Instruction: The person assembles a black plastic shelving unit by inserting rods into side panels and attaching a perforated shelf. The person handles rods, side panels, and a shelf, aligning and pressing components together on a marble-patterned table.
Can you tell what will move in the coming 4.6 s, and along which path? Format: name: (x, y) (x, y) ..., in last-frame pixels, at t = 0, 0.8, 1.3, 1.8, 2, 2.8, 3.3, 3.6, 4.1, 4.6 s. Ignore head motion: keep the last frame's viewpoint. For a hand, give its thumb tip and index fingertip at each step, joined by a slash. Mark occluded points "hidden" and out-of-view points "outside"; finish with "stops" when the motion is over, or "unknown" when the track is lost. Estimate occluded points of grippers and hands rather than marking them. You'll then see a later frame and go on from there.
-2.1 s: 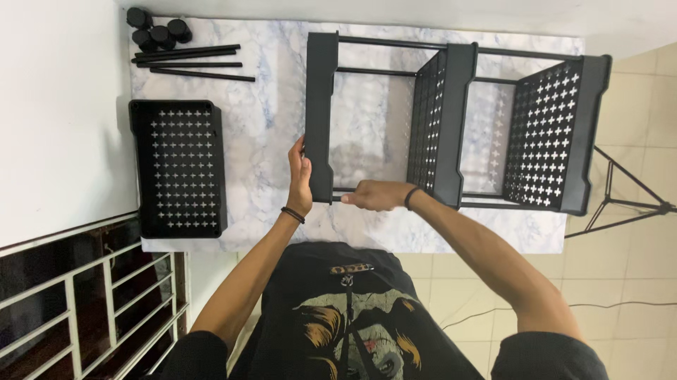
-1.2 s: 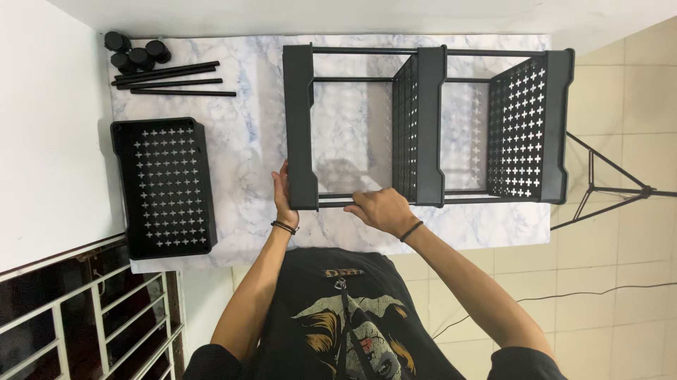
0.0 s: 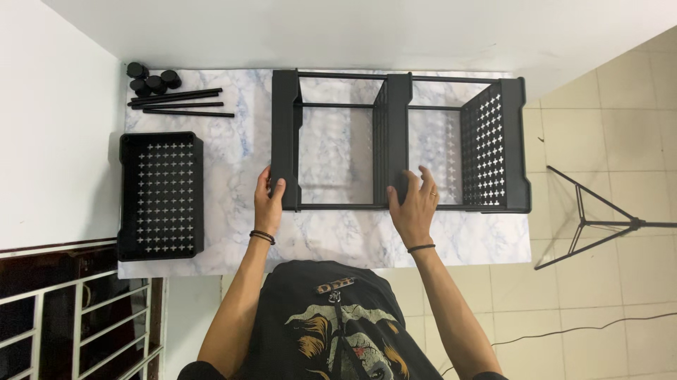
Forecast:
black three-tier plastic shelving unit: (396, 141) (406, 142) (412, 139) (424, 141) (424, 141) (424, 141) (424, 141) (424, 141) (424, 141) (428, 150)
black rod: (188, 113) (188, 113) (188, 113) (188, 113) (188, 113) (178, 100) (185, 110) (188, 104) (193, 155) (237, 240)
left hand: (281, 180)/(274, 166) (310, 193)/(288, 173) (285, 210)/(278, 197) (246, 204)/(250, 196) (219, 192)/(224, 185) (224, 113)/(226, 101) (220, 114)/(225, 106) (220, 110)/(230, 101) (238, 149)/(244, 139) (283, 231)/(286, 225)
right hand: (391, 189)/(406, 172) (408, 192)/(426, 172) (397, 188)/(419, 166) (322, 182)/(327, 165) (275, 181)/(276, 165) (240, 156)/(244, 140) (245, 154)/(250, 139) (241, 169)/(245, 154) (302, 208)/(302, 198) (311, 237)/(329, 204)

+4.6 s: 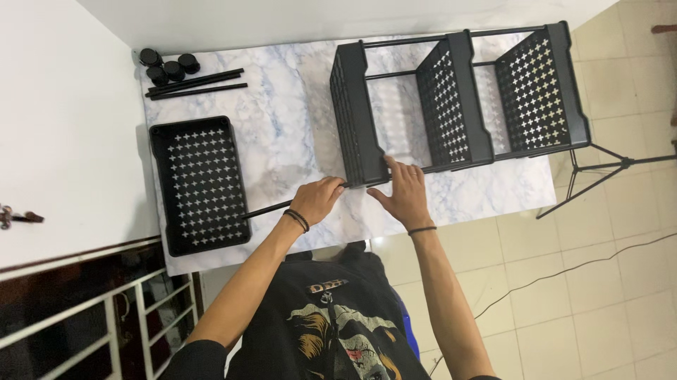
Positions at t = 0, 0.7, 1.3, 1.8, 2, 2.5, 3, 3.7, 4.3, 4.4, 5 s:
black rod: (295, 202) (303, 194) (304, 190) (299, 188) (298, 186) (304, 186) stops
left hand: (341, 188)/(340, 183) (347, 186)/(345, 179) (352, 188)/(350, 173) (347, 187)/(334, 183) (351, 182)/(338, 186) (350, 186)/(335, 182) (341, 187)/(331, 179) (349, 186)/(334, 189) (348, 177)/(325, 187) (348, 180)/(326, 188) (346, 190)/(341, 176)
right hand: (369, 191)/(387, 154) (365, 188)/(376, 145) (360, 191)/(375, 136) (360, 190)/(373, 135) (360, 189)/(372, 134) (362, 188)/(376, 134) (362, 188)/(371, 139) (366, 189)/(363, 144) stops

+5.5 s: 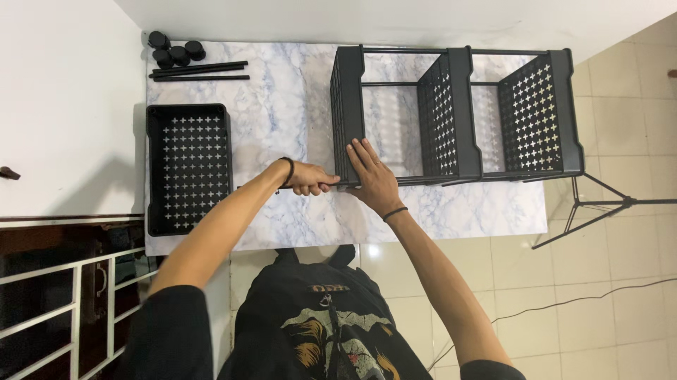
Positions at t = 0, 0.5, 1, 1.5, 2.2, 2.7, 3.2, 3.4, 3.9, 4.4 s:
left hand: (338, 178)/(315, 189) (337, 189)/(322, 190) (341, 189)/(327, 188) (343, 182)/(321, 189) (345, 180)/(320, 182) (342, 188)/(328, 182) (309, 192)/(304, 175) (283, 192)/(274, 182) (292, 184)/(263, 193) (327, 195)/(321, 179)

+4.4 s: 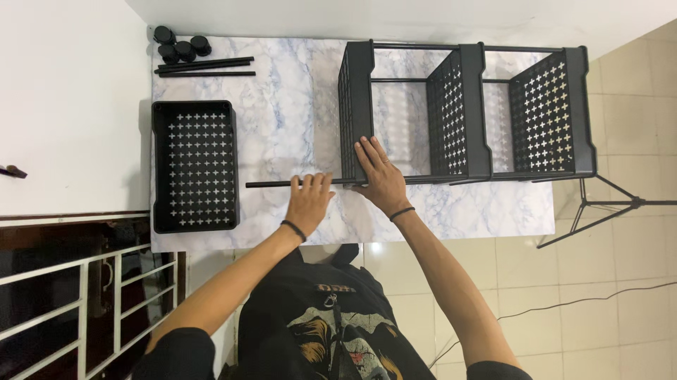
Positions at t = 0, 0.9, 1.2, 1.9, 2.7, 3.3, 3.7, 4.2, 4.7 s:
left hand: (333, 192)/(327, 175) (337, 194)/(336, 176) (337, 189)/(334, 176) (345, 181)/(329, 188) (327, 187)/(323, 178) (336, 179)/(313, 188) (333, 188)/(332, 178) (346, 185)/(331, 188) (347, 185)/(337, 176)
right hand: (355, 190)/(357, 143) (355, 189)/(358, 143) (354, 189)/(356, 144) (352, 191)/(356, 145) (352, 191)/(353, 145) (341, 196)/(355, 144) (347, 191)/(354, 144) stops

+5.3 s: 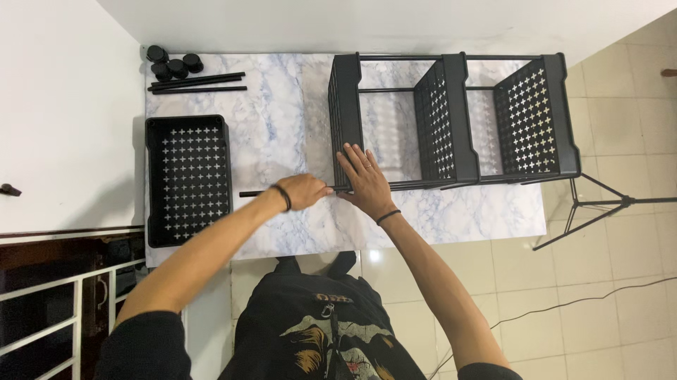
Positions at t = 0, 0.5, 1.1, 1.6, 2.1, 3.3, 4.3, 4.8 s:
left hand: (331, 191)/(317, 195) (327, 193)/(320, 185) (334, 189)/(316, 197) (330, 189)/(324, 183) (327, 192)/(307, 197) (334, 191)/(319, 194) (309, 191)/(299, 187) (316, 185)/(296, 195)

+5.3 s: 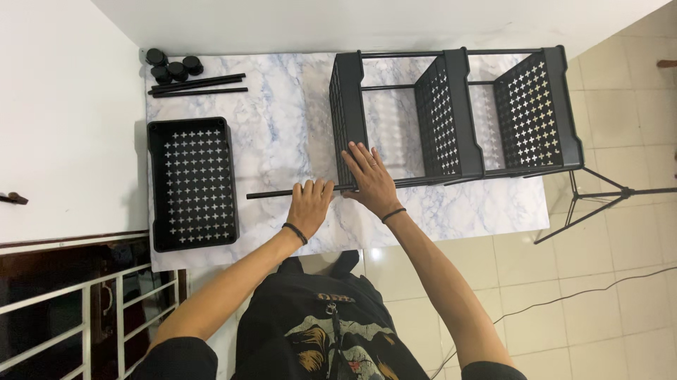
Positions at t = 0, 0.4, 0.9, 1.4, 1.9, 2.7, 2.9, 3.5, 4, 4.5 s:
left hand: (331, 196)/(328, 184) (343, 188)/(323, 196) (332, 189)/(322, 182) (298, 193)/(283, 192) (309, 187)/(298, 191) (342, 182)/(319, 189) (341, 183)/(324, 194) (315, 192)/(299, 189) (322, 184)/(301, 195) (334, 216)/(334, 210)
right hand: (346, 197)/(344, 151) (342, 196)/(343, 151) (343, 195)/(343, 148) (341, 194)/(340, 147) (342, 194)/(340, 148) (341, 194)/(341, 150) (341, 195)/(340, 150) (341, 194)/(340, 148) (343, 195)/(342, 148) (369, 192)/(386, 168)

